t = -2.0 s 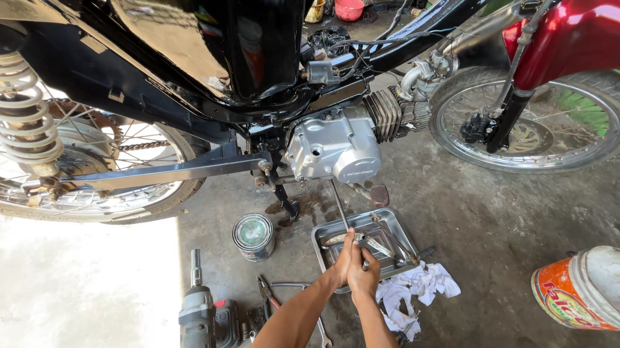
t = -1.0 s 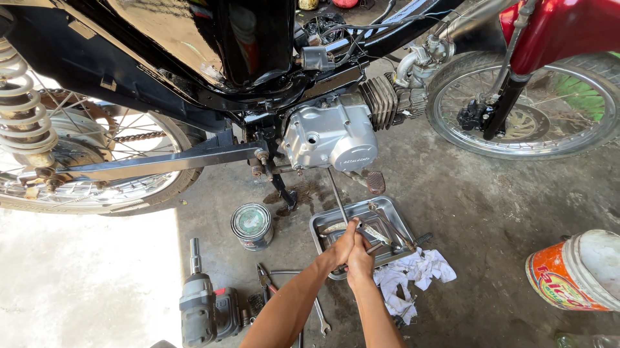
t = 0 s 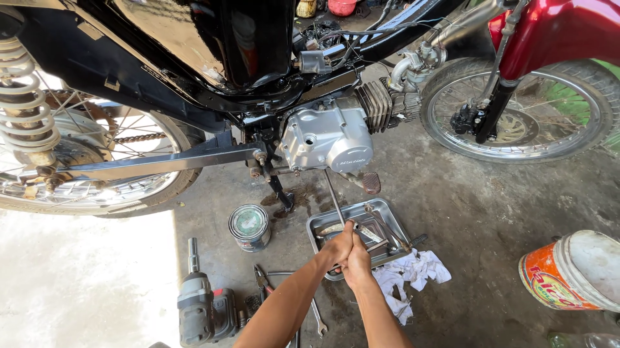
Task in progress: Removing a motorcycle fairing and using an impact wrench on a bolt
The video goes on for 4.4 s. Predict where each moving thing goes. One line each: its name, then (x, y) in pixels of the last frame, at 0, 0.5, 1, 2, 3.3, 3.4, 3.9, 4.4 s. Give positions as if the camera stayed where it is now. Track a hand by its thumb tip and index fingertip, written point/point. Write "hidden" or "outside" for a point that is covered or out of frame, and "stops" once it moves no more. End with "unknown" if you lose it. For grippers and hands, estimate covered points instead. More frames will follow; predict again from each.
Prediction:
T-handle socket wrench: (340, 214) (341, 214) (341, 215) (340, 221) (318, 192) stops
left hand: (363, 214)/(363, 231) (361, 215)/(358, 232) (361, 218)/(355, 234) (350, 218)/(347, 227) (319, 266)/(318, 216) (321, 263)/(317, 215) (324, 250)/(337, 203) (334, 244)/(339, 214)
right hand: (351, 231)/(343, 246) (353, 234)/(338, 247) (353, 232)/(336, 247) (358, 252)/(352, 264) (333, 229)/(331, 198) (334, 231)/(331, 194) (325, 231)/(326, 224) (326, 229)/(328, 232)

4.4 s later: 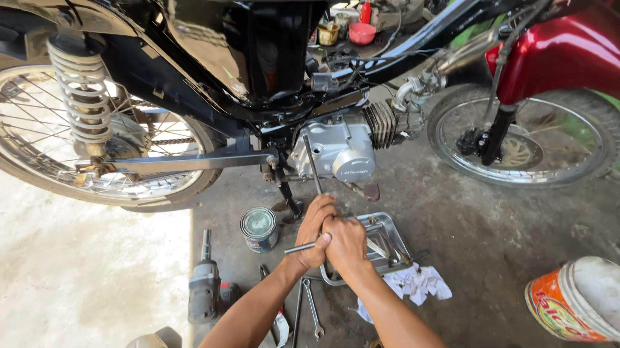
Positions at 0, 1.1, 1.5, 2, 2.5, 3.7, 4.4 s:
T-handle socket wrench: (320, 192) (319, 192) (319, 191) (318, 190) (319, 190) (395, 191) (397, 185)
left hand: (329, 237)/(337, 214) (335, 236)/(339, 216) (334, 236)/(340, 216) (338, 235)/(340, 216) (331, 234)/(340, 206) (412, 218)/(413, 200) (426, 233)/(426, 211)
right hand: (327, 230)/(329, 233) (326, 227)/(329, 228) (326, 228)/(329, 231) (328, 228)/(331, 232) (326, 226)/(327, 226) (395, 223)/(397, 209) (393, 221)/(397, 223)

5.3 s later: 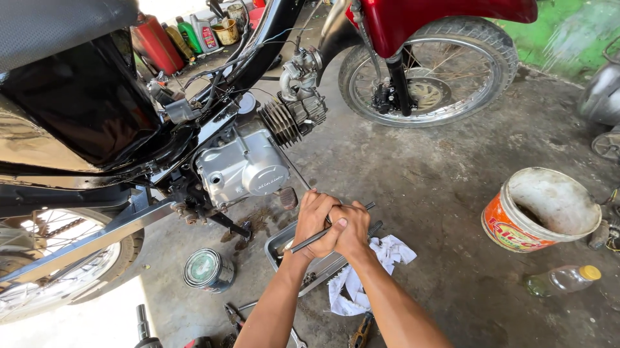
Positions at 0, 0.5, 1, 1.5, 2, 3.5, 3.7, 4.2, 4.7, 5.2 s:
T-handle socket wrench: (307, 187) (306, 188) (304, 187) (306, 189) (254, 262) (251, 248) (250, 248) (259, 244) stops
left hand: (345, 221)/(339, 211) (346, 223)/(335, 213) (343, 223)/(332, 212) (347, 226)/(336, 210) (299, 320)/(285, 279) (259, 305)/(239, 264) (240, 264)/(242, 254) (239, 204)/(237, 191) stops
right hand: (329, 220)/(331, 224) (326, 219)/(329, 225) (327, 217)/(327, 225) (339, 218)/(324, 217) (291, 299)/(299, 302) (261, 270)/(273, 270) (260, 268)/(272, 270) (254, 273)/(252, 252) (265, 271)/(265, 249) (257, 269)/(255, 249)

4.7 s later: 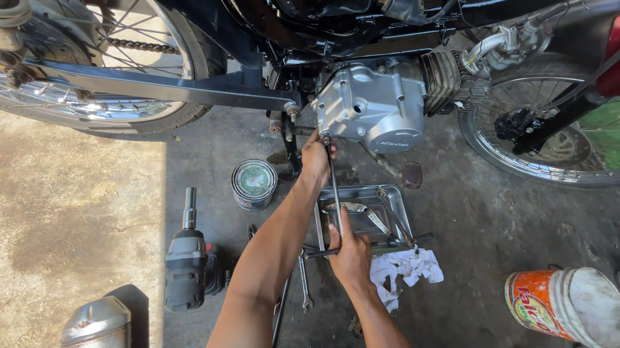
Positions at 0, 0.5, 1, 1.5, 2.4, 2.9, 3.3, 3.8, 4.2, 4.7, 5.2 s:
T-handle socket wrench: (335, 196) (332, 194) (337, 200) (340, 197) (343, 199) (342, 199) (341, 200) (348, 207) (416, 237) (420, 208) (437, 208)
left hand: (324, 145)/(328, 123) (323, 141)/(324, 125) (310, 214)/(340, 212) (332, 198)/(361, 198) (345, 197)/(361, 198) (348, 198)/(359, 199) (350, 199)/(356, 199) (332, 179)/(338, 170) (401, 207)/(395, 189) (413, 171)/(411, 159) (406, 197)/(402, 180)
right hand: (333, 229)/(343, 207) (330, 225)/(341, 203) (333, 222)/(344, 212) (334, 223)/(341, 222) (336, 222)/(339, 231) (336, 223)/(340, 235) (336, 223)/(339, 235) (357, 247)/(358, 244) (414, 277)/(411, 271) (429, 245)/(435, 231) (431, 237)/(441, 225)

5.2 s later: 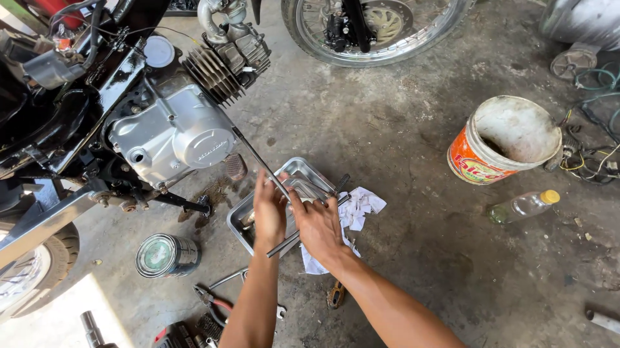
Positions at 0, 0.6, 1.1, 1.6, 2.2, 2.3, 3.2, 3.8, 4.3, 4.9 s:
T-handle socket wrench: (277, 182) (278, 180) (279, 185) (277, 185) (276, 186) (277, 186) (266, 186) (268, 188) (263, 195) (265, 186)
left hand: (268, 184)/(263, 169) (314, 212)/(321, 206) (308, 210)/(320, 209) (308, 211)/(319, 212) (309, 211)/(318, 211) (312, 213)/(320, 208) (237, 159)/(236, 154) (231, 159)/(227, 155) (233, 155)/(227, 156) (239, 154)/(231, 151)
right hand: (292, 208)/(291, 192) (301, 209)/(299, 208) (295, 220)/(302, 227) (297, 218)/(302, 228) (301, 216)/(301, 229) (297, 219)/(301, 227) (281, 206)/(282, 218) (285, 206)/(281, 207) (272, 214)/(268, 215) (282, 209)/(278, 209)

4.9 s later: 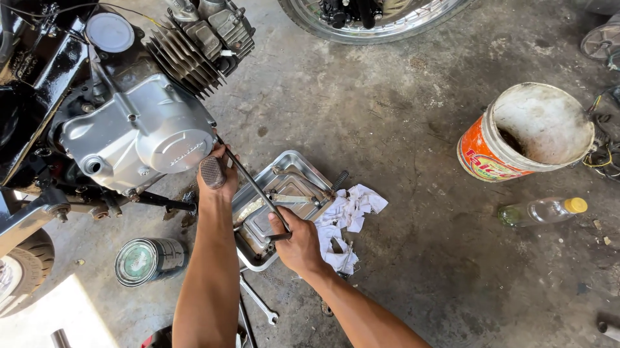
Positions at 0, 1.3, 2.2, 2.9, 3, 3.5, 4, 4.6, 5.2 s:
T-handle socket wrench: (255, 186) (266, 183) (263, 196) (260, 188) (260, 190) (254, 194) (254, 189) (251, 184) (247, 186)
left hand: (225, 147)/(217, 143) (198, 178)/(222, 152) (230, 160)/(221, 148) (243, 163)/(223, 148) (242, 163)/(221, 147) (243, 167)/(215, 150) (239, 161)/(220, 147) (240, 162)/(218, 147) (233, 166)/(226, 152)
right hand: (272, 217)/(269, 216) (287, 218)/(282, 216) (282, 230)/(279, 238) (277, 219)/(273, 210) (277, 219)/(273, 217) (274, 222)/(269, 214) (271, 215)/(264, 207) (266, 207)/(261, 200) (252, 212)/(258, 193)

